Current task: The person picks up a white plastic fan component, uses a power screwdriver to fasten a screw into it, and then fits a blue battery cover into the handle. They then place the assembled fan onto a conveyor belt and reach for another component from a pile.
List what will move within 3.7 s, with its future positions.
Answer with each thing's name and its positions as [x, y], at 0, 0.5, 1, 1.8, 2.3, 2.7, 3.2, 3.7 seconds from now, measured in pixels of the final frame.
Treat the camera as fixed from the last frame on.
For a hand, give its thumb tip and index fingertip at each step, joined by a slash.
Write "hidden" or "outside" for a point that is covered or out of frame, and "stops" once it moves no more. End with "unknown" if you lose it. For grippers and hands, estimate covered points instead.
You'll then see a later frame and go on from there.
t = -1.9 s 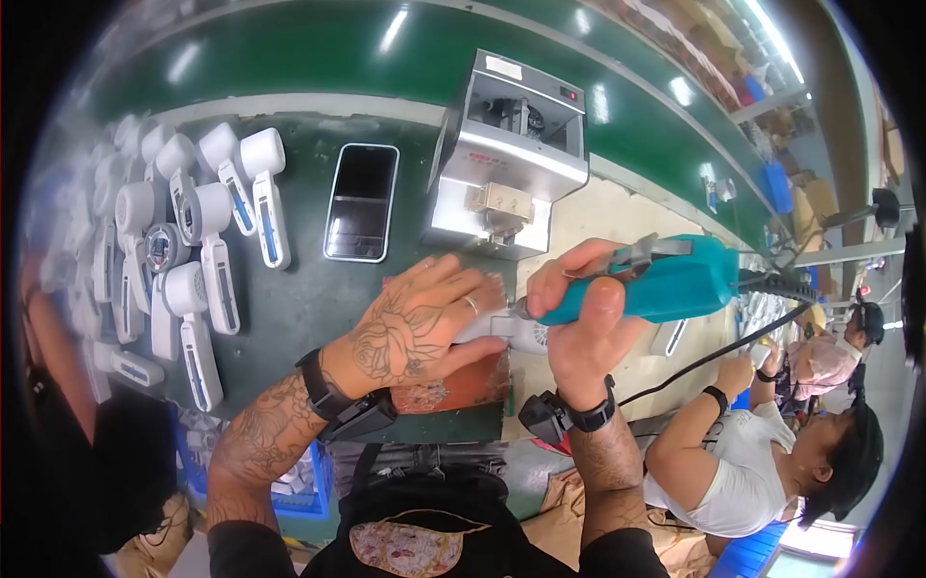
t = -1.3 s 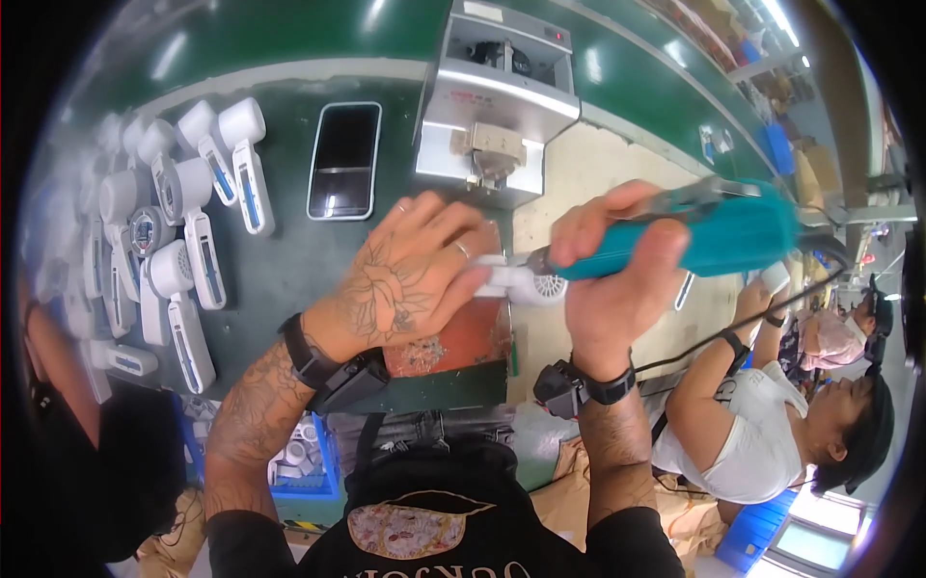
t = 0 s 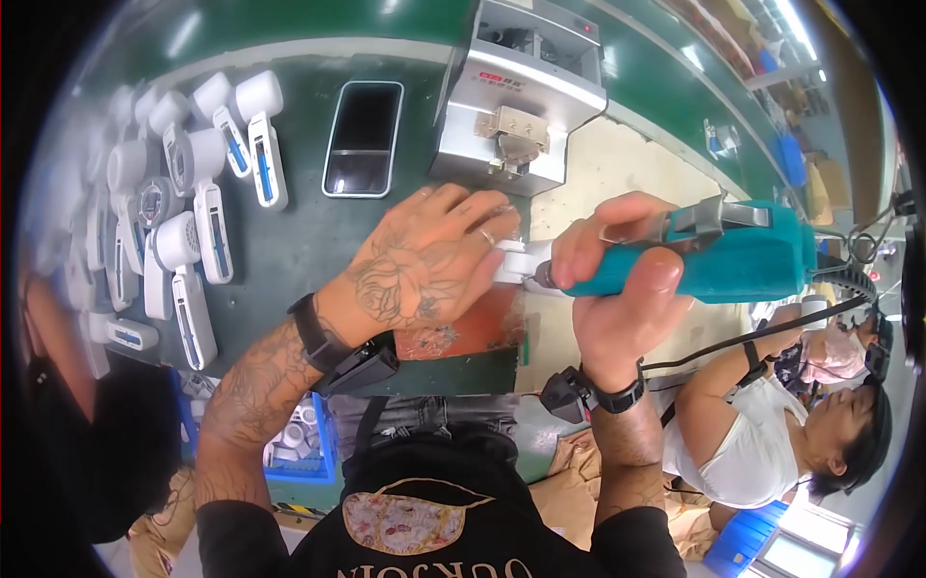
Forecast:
teal power screwdriver: [687, 260] [677, 262] [691, 286] [698, 339] [651, 372] [651, 398] [696, 424] [700, 389]
white handheld fan: [514, 264] [510, 266] [518, 258] [216, 274] hidden hidden hidden hidden
white handheld fan: [707, 274] [707, 274] [707, 274] [707, 274] [707, 274] [707, 274] [707, 274] [710, 239]
left hand: [489, 255]/[506, 224] [488, 257]/[508, 225] [496, 263]/[518, 221] [192, 292]/[264, 299] unknown
right hand: [675, 271]/[603, 204] [624, 267]/[585, 227] [673, 276]/[623, 242] [711, 363]/[654, 296] [648, 390]/[604, 326] [629, 424]/[611, 349] [677, 448]/[664, 382] [684, 405]/[670, 348]

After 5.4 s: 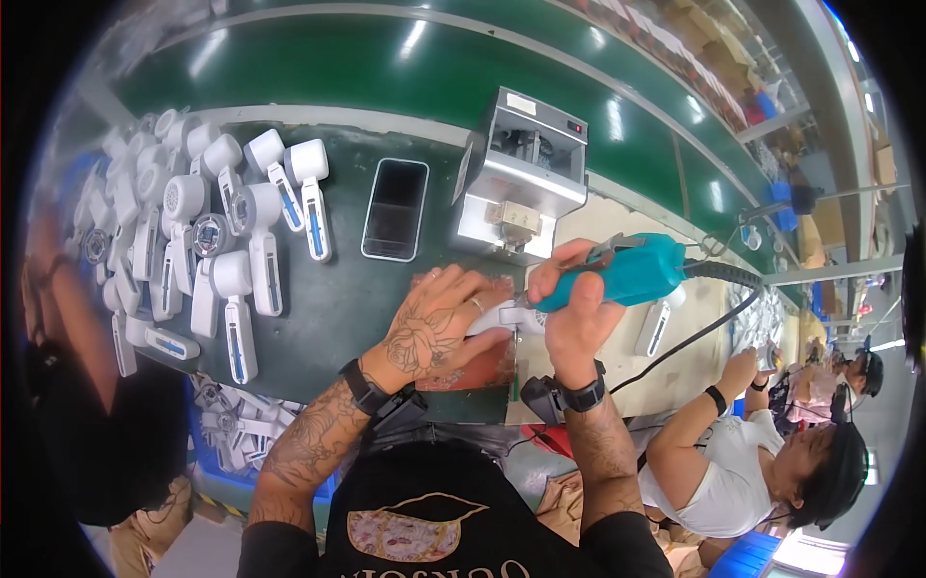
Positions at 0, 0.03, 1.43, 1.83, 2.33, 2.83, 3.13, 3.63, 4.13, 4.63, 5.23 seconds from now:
teal power screwdriver: [615, 277] [613, 277] [621, 309] [612, 316] [602, 306] [649, 418] [626, 415] [648, 454] [672, 406] [607, 200] [622, 276]
white handheld fan: [503, 316] [503, 317] [506, 324] [507, 325] [497, 326] [140, 219] hidden hidden hidden hidden hidden
white handheld fan: [658, 321] [658, 321] [658, 321] [658, 321] [658, 321] [658, 321] [658, 321] [658, 321] [568, 319] [506, 319] [506, 316]
left hand: [499, 333]/[505, 289] [498, 333]/[504, 289] [492, 324]/[506, 289] [491, 327]/[504, 290] [501, 322]/[504, 291] [160, 231]/[150, 214] [142, 179]/[125, 157] [664, 325]/[653, 293] [556, 330]/[552, 316] [499, 336]/[508, 296] [502, 333]/[506, 292]
right hand: [594, 282]/[558, 251] [592, 282]/[556, 252] [597, 320]/[566, 278] [586, 324]/[559, 290] [581, 296]/[560, 289] [672, 435]/[625, 385] [611, 437]/[578, 389] [629, 475]/[607, 424] [663, 421]/[630, 373] [579, 184]/[559, 175] [598, 277]/[566, 247]

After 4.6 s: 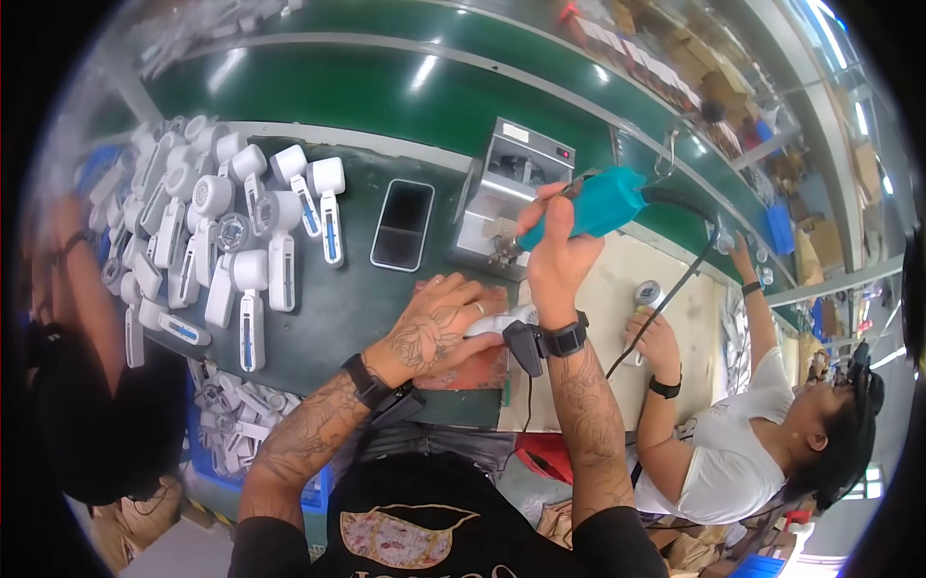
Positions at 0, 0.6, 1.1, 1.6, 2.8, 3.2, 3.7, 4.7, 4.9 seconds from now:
teal power screwdriver: [586, 211] [600, 277] [582, 277] [585, 215] [595, 307] [648, 387] [628, 419] [637, 379] [621, 343]
white handheld fan: [499, 324] [499, 320] [497, 321] [496, 318] [498, 324] [329, 251] hidden hidden hidden
white handheld fan: [642, 314] [642, 314] [642, 314] [642, 314] [642, 314] [642, 314] [642, 314] [516, 348] [511, 350]
left hand: [493, 341]/[502, 304] [496, 339]/[501, 302] [496, 338]/[502, 296] [493, 336]/[500, 296] [489, 337]/[498, 307] [322, 280]/[305, 247] [543, 220]/[543, 205] [508, 351]/[513, 332] [507, 351]/[506, 331]
right hand: [560, 197]/[545, 191] [577, 275]/[552, 255] [551, 274]/[536, 274] [558, 199]/[543, 198] [570, 301]/[550, 295] [676, 386]/[631, 363] [615, 438]/[589, 388] [628, 397]/[589, 343] [615, 360]/[577, 306]

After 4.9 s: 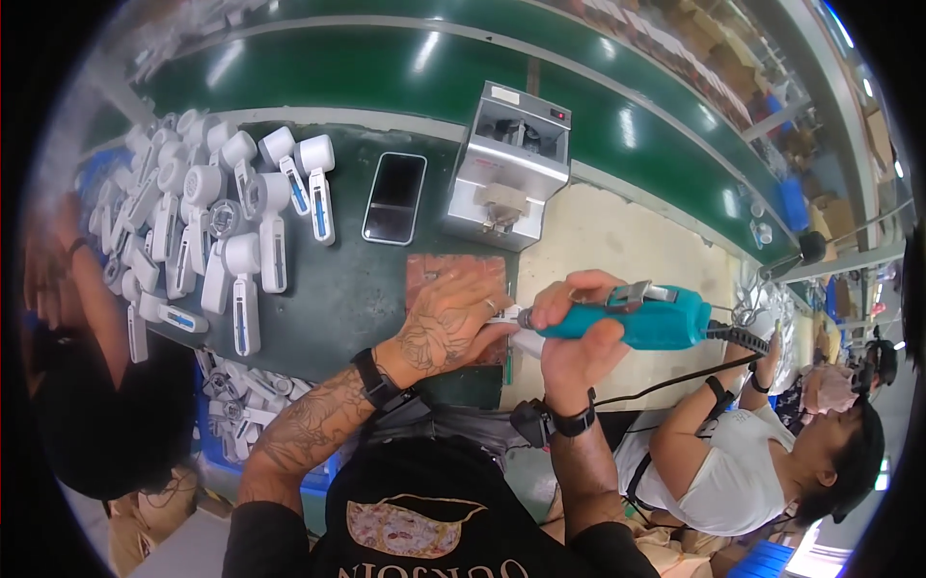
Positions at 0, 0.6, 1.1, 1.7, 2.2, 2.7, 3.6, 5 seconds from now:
teal power screwdriver: [625, 318] [611, 311] [611, 306] [610, 302] [630, 244] [572, 174] [592, 255] [597, 290]
white handheld fan: [511, 327] [510, 327] [512, 327] [511, 329] [511, 313] [499, 302] stops
left hand: [506, 328]/[505, 306] [509, 334]/[504, 302] [509, 329]/[500, 308] [505, 334]/[496, 310] [504, 318]/[500, 290] [496, 320]/[499, 286] [505, 319]/[501, 280] [492, 316]/[499, 278]
right hand: [616, 337]/[576, 277] [592, 326]/[560, 270] [588, 318]/[560, 265] [586, 318]/[554, 266] [610, 244]/[570, 200] [546, 165]/[530, 167] [556, 250]/[541, 254] [561, 289]/[547, 277]

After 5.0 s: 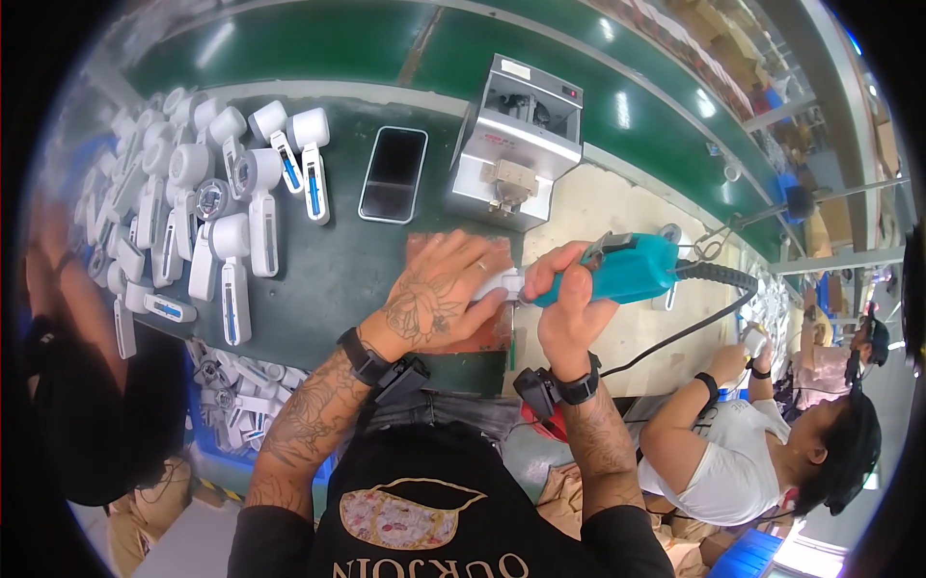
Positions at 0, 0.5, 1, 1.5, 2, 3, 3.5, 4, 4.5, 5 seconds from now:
teal power screwdriver: [611, 273] [606, 270] [644, 358] [632, 377] [643, 415] [640, 282] [627, 286] [624, 277] [593, 149] [629, 232]
white handheld fan: [502, 285] [503, 289] [156, 159] hidden hidden hidden hidden hidden hidden hidden
white handheld fan: [670, 267] [670, 267] [670, 267] [670, 267] [670, 267] [510, 297] [511, 305] [515, 301] [498, 278] [508, 281]
left hand: [495, 297]/[502, 258] [494, 303]/[501, 269] [162, 179]/[152, 163] [135, 117]/[99, 128] [680, 280]/[660, 245] [504, 307]/[504, 272] [505, 314]/[503, 281] [507, 310]/[507, 279] [497, 295]/[500, 253] [501, 294]/[504, 254]
right hand: [576, 272]/[557, 258] [579, 259]/[563, 255] [663, 363]/[615, 328] [601, 377]/[593, 348] [624, 432]/[608, 375] [630, 296]/[579, 240] [601, 295]/[566, 241] [605, 289]/[567, 233] [563, 140]/[545, 132] [605, 227]/[573, 199]

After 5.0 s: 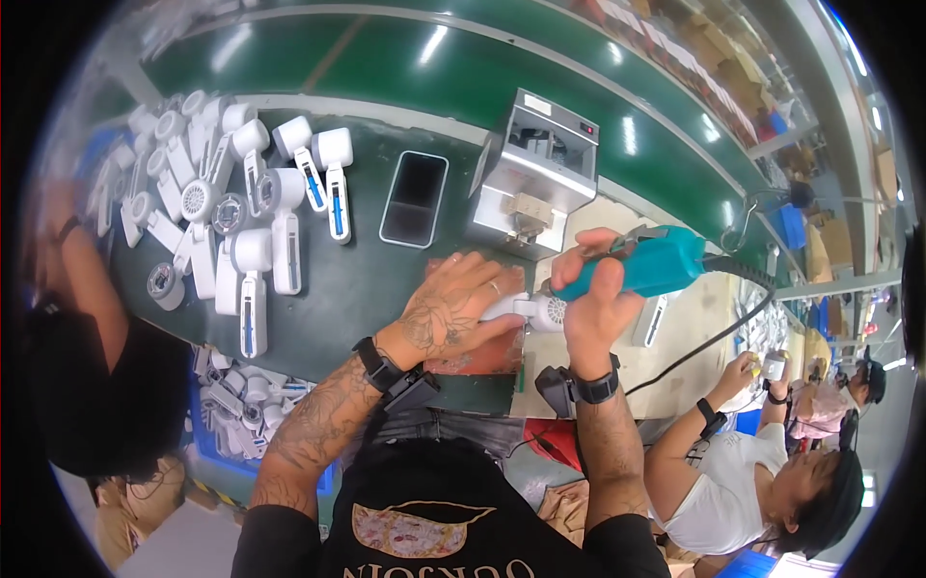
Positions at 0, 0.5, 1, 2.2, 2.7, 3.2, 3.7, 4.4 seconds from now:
teal power screwdriver: [634, 269] [610, 265] [627, 222] [641, 299] [631, 326] [647, 374] [647, 421] [665, 368]
white handheld fan: [518, 309] [512, 309] [515, 309] [531, 310] [535, 352] [146, 191] hidden hidden
white handheld fan: [655, 314] [655, 314] [655, 314] [655, 314] [655, 314] [655, 314] [655, 314] [594, 324]
left hand: [511, 321]/[515, 283] [511, 323]/[510, 284] [507, 320]/[511, 280] [517, 317]/[519, 290] [522, 354]/[521, 329] [157, 192]/[154, 189] [618, 314]/[618, 296] [572, 333]/[576, 317]
right hand: [613, 265]/[583, 235] [584, 263]/[562, 257] [600, 204]/[575, 200] [618, 287]/[593, 287] [711, 316]/[650, 299] [666, 373]/[627, 346] [627, 439]/[610, 391] [660, 386]/[625, 341]

